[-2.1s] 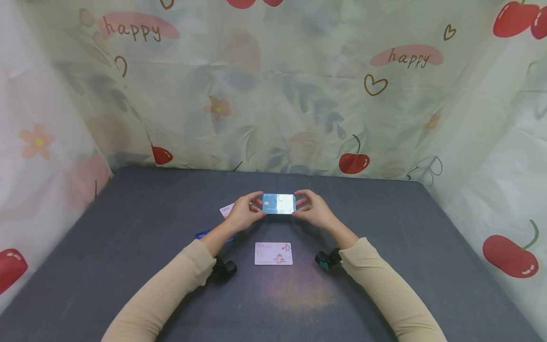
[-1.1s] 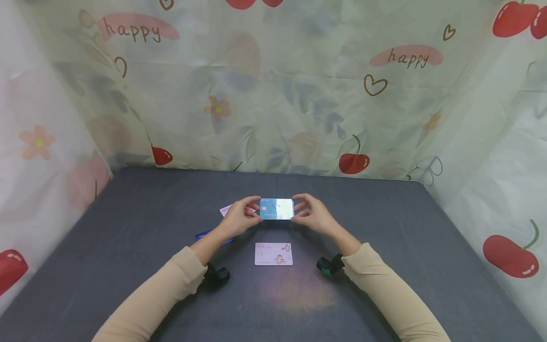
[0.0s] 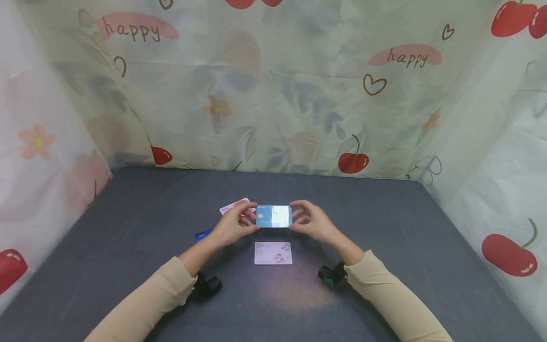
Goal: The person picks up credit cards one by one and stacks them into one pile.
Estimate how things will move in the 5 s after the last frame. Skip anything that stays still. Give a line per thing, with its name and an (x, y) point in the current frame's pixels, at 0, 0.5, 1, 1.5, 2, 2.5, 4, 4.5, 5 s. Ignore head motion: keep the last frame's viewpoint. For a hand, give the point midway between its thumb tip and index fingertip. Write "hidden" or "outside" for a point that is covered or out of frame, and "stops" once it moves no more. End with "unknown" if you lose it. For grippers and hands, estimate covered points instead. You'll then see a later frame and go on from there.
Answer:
light blue VIP card: (273, 216) (272, 221) (271, 225) (271, 227) (271, 230) (272, 234) (272, 242) (273, 245) (273, 248)
left hand: (259, 215) (256, 219) (255, 223) (255, 226) (256, 229) (255, 233) (257, 241) (257, 243) (258, 246)
right hand: (289, 215) (287, 219) (287, 222) (287, 226) (287, 228) (287, 231) (288, 241) (289, 243) (289, 245)

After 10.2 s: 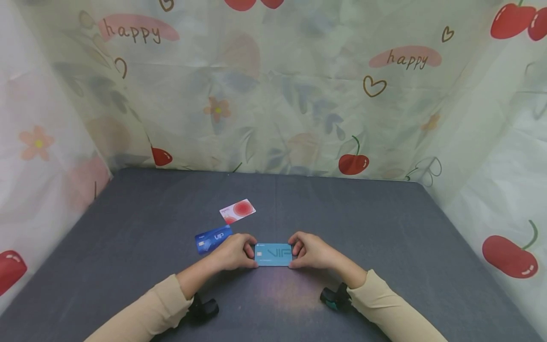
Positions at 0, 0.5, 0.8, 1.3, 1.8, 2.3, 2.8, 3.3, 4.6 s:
left hand: (259, 251) (259, 251) (259, 250) (255, 245) (243, 238) (228, 234) (213, 234) (204, 239) (202, 241)
right hand: (288, 252) (288, 252) (288, 250) (285, 245) (273, 241) (258, 237) (243, 237) (233, 233) (232, 233)

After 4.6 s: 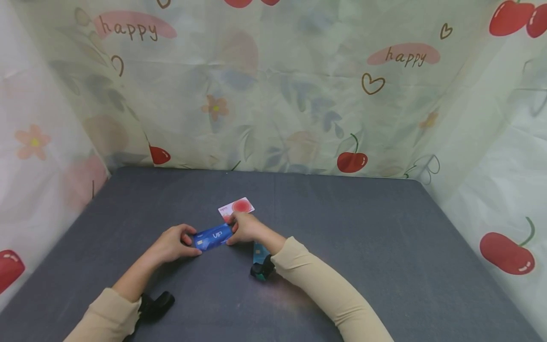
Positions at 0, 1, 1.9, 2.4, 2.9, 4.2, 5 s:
dark blue VIP card: (213, 237) (213, 238) (217, 235) (220, 233) (223, 233) (234, 231) (245, 231)
left hand: (201, 240) (201, 240) (206, 236) (208, 233) (211, 232) (221, 230) (232, 229)
right hand: (230, 231) (230, 231) (234, 228) (237, 226) (239, 226) (250, 225) (260, 226)

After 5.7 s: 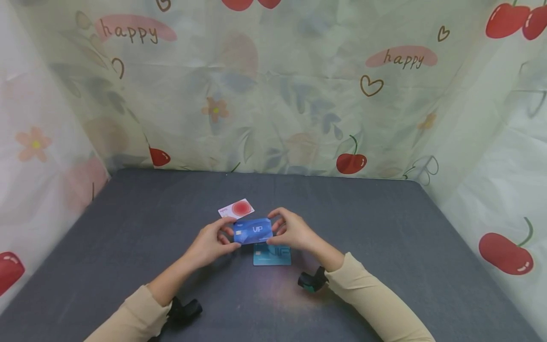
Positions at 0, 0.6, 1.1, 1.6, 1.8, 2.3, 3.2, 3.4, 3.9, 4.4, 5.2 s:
dark blue VIP card: (253, 231) (258, 231) (264, 231) (268, 230) (269, 230) (272, 231) (272, 240) (272, 241) (272, 244) (272, 247) (272, 251)
left hand: (240, 230) (245, 230) (250, 230) (254, 228) (256, 227) (258, 229) (258, 237) (258, 239) (258, 242) (258, 244) (257, 248)
right hand: (268, 227) (274, 228) (279, 229) (283, 228) (284, 228) (287, 229) (287, 237) (287, 239) (287, 242) (287, 245) (287, 249)

